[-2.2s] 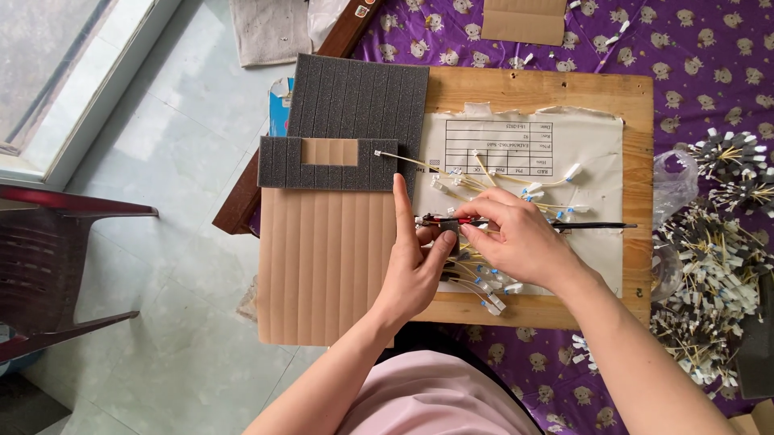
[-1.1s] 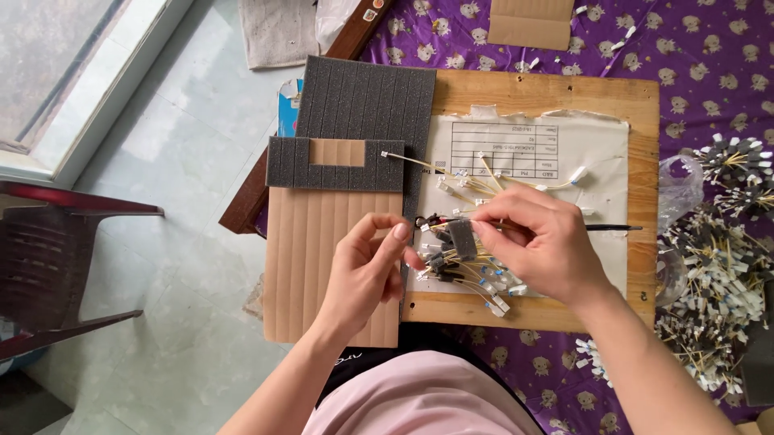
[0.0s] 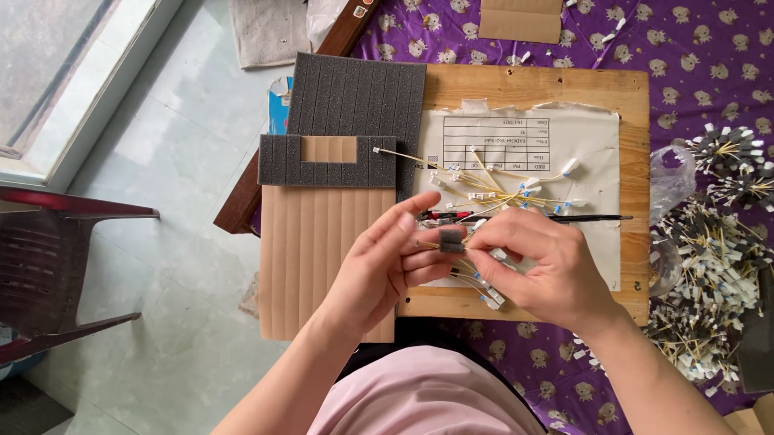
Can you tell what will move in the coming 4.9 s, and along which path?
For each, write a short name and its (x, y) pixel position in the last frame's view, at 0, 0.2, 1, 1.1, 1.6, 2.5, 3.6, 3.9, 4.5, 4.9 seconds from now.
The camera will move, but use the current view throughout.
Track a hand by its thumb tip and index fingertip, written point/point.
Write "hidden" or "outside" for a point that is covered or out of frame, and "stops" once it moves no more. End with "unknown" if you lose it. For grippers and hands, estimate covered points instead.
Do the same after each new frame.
yellow wire with white connectors: (424, 162) (424, 162) (421, 166) (424, 166) (439, 119) (457, 213) (465, 213) (462, 233) (466, 240) (468, 244)
small gray foam piece: hidden hidden hidden hidden (361, 161) (369, 190) (447, 223) (441, 217) (450, 238) (454, 249)
left hand: (419, 227)/(436, 197) (457, 271)/(441, 190) (359, 205)/(365, 204) (347, 178)/(337, 163) (371, 165)/(369, 157) (377, 207)/(351, 173) (455, 237)/(461, 266) (397, 200)/(461, 221) (421, 226)/(430, 194) (452, 262)/(431, 187)
right hand: (469, 247)/(468, 254) (469, 252)/(474, 260) (413, 163)/(417, 166) (413, 164)/(416, 164) (437, 128)/(435, 120) (463, 219)/(454, 216) (466, 214)/(461, 218) (467, 233)/(462, 236) (471, 245)/(465, 246) (470, 252)/(470, 257)

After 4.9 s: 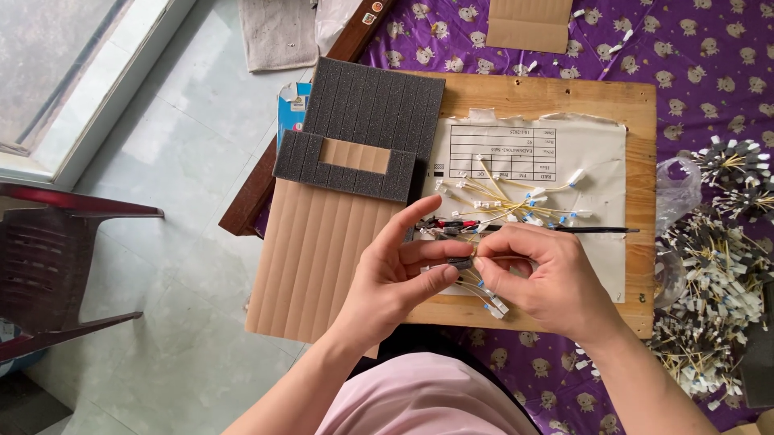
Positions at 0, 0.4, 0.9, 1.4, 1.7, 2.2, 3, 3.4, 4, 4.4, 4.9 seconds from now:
large dark gray foam sheet: (373, 109) (373, 109) (373, 109) (373, 109) (396, 102) stops
yellow wire with white connectors: hidden hidden (518, 185) (593, 108) (563, 174) (472, 227) (472, 225) (474, 224) (473, 247) (476, 254) (479, 258)
small gray foam piece: hidden hidden hidden hidden (424, 157) (383, 178) (450, 233) (453, 232) (458, 249) (461, 250) (464, 259)
left hand: (458, 275)/(438, 199) (461, 265)/(466, 254) (429, 237)/(442, 241) (423, 183)/(397, 168) (410, 160)/(418, 158) (380, 193)/(368, 174) (450, 238)/(448, 238) (452, 237)/(453, 252) (463, 265)/(454, 221) (423, 228)/(441, 212) (468, 274)/(454, 225)
right hand: (475, 265)/(476, 270) (515, 214)/(511, 218) (516, 186)/(525, 193) (572, 112)/(574, 108) (537, 181)/(533, 178) (454, 229)/(447, 228) (471, 230)/(462, 222) (471, 225)/(466, 225) (475, 251)/(473, 253) (479, 255)/(473, 261) (479, 257)/(478, 264)

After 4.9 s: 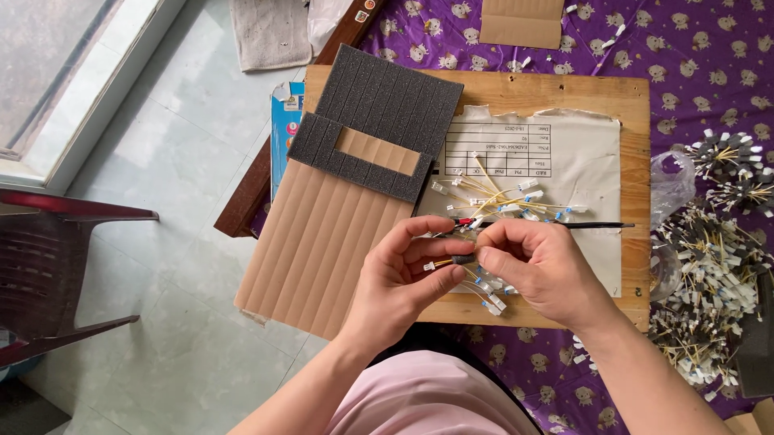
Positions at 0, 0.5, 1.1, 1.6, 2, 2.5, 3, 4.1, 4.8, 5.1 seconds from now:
yellow wire with white connectors: hidden (495, 186) (524, 145) (588, 94) (484, 201) (468, 222) (465, 220) (468, 250) stops
small gray foam piece: hidden hidden hidden (425, 165) (381, 181) (425, 237) (448, 228) (448, 252) (451, 254) hidden
left hand: (466, 273)/(451, 224) (428, 258)/(439, 253) (423, 178)/(420, 176) (413, 151)/(413, 169) (378, 193)/(366, 166) (421, 243)/(418, 234) (455, 232)/(448, 234) (428, 231)/(460, 234) (439, 253)/(437, 210) (453, 272)/(443, 235)
right hand: (476, 255)/(476, 263) (487, 178)/(493, 183) (515, 143)/(517, 142) (590, 88)/(594, 89) (477, 203)/(471, 203) (460, 224)/(453, 220) (465, 229)/(457, 221) (471, 246)/(473, 256) (468, 259)/(470, 268) (464, 262)/(462, 271)

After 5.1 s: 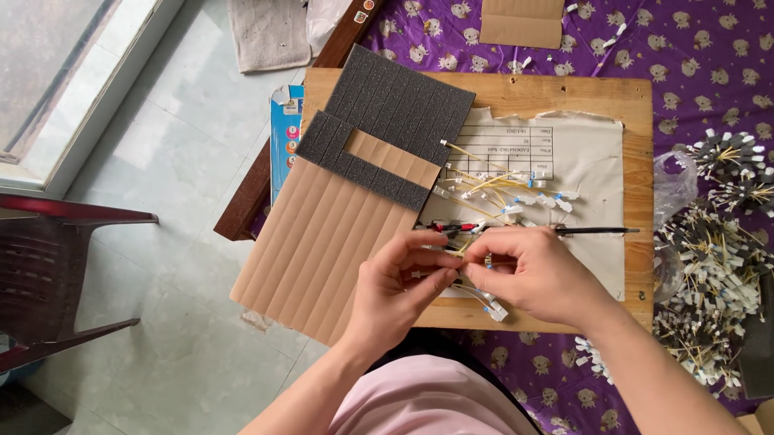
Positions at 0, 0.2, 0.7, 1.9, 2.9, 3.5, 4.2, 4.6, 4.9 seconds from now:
yellow wire with white connectors: hidden hidden (496, 161) (471, 227) (471, 221) (473, 250) (485, 261) hidden hidden
small gray foam piece: hidden hidden hidden (437, 249) (453, 227) (458, 248) hidden hidden hidden
yellow wire with white connectors: (484, 160) (484, 160) (484, 160) (484, 160) (484, 160) (484, 160) (484, 160) (480, 165) (501, 121)
left hand: (456, 276)/(446, 239) (446, 266)/(448, 254) (400, 197)/(410, 185) (428, 257)/(423, 247) (430, 231)/(465, 249) (457, 257)/(458, 227) (456, 264)/(463, 255) (404, 234)/(408, 228) (401, 210)/(406, 190)
right hand: (468, 266)/(466, 275) (507, 191)/(503, 189) (508, 164)/(517, 164) (467, 235)/(457, 223) (471, 224)/(466, 226) (483, 254)/(476, 262) (491, 225)/(484, 232) (469, 169)/(471, 168) (490, 129)/(485, 127)

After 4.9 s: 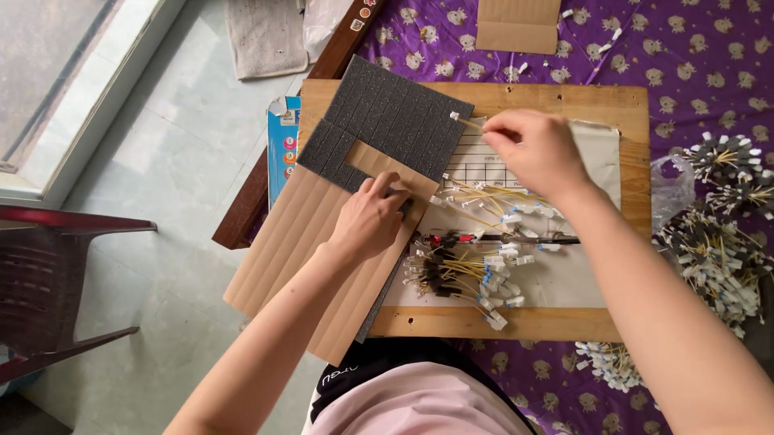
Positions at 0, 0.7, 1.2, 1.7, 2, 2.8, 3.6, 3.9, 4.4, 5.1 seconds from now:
yellow wire with white connectors: (499, 132) (474, 241) (472, 238) (471, 239) (474, 238) (477, 284) (476, 270) hidden hidden hidden
small gray foam piece: (404, 205) (384, 241) (446, 249) (449, 243) (453, 247) (455, 278) hidden hidden hidden hidden
yellow wire with white connectors: hidden hidden hidden hidden hidden hidden hidden hidden (496, 194) (595, 135)
left hand: (401, 219)/(405, 199) (390, 240)/(388, 193) (448, 255)/(398, 198) (452, 243)/(396, 198) (442, 246)/(382, 214) (458, 285)/(449, 238) (445, 279)/(452, 276) (440, 272)/(441, 273) (390, 210)/(395, 197) (380, 212)/(374, 193)
right hand: (488, 138)/(483, 136) (460, 239)/(455, 239) (468, 240)/(454, 232) (471, 240)/(456, 232) (470, 235)/(463, 236) (479, 281)/(470, 288) (499, 237)/(490, 238) (512, 190)/(508, 180) (504, 191)/(507, 197) (573, 133)/(578, 114)

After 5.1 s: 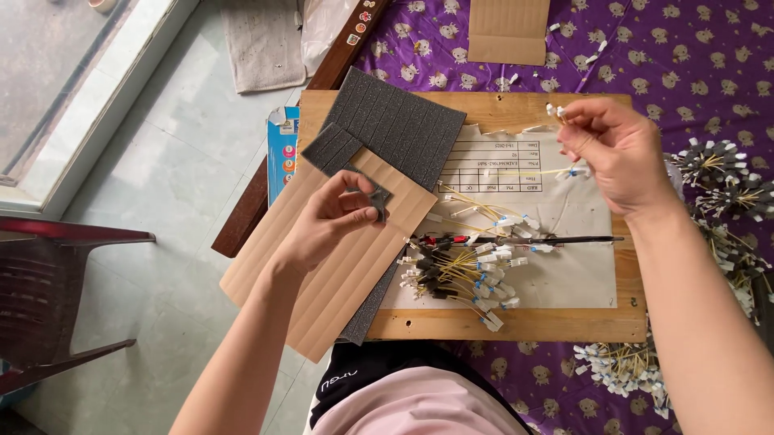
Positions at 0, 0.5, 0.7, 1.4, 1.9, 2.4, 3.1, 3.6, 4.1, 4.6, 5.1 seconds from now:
yellow wire with white connectors: (577, 139) (551, 178) (535, 187) (455, 238) (457, 241) (458, 238) (456, 238) (459, 239) (469, 268) (470, 276) (474, 285)
small gray foam piece: (379, 201) (373, 212) (379, 206) (419, 260) (447, 246) (447, 244) (444, 240) (444, 241) (452, 258) (451, 275) (457, 285)
yellow wire with white connectors: (532, 173) (481, 162) stops
left hand: (375, 214)/(369, 196) (375, 216)/(375, 179) (383, 216)/(374, 170) (417, 261)/(379, 196) (446, 250)/(386, 204) (445, 251)/(385, 209) (444, 246)/(385, 207) (449, 241)/(380, 215) (399, 237)/(455, 248) (449, 279)/(449, 248) (461, 304)/(448, 235)
right hand: (557, 138)/(561, 119) (527, 154)/(528, 137) (505, 194)/(500, 179) (457, 242)/(445, 235) (464, 251)/(456, 239) (468, 253)/(461, 241) (466, 250)/(460, 240) (463, 243)/(460, 239) (473, 272)/(473, 271) (476, 283)/(472, 286) (474, 288)/(474, 294)

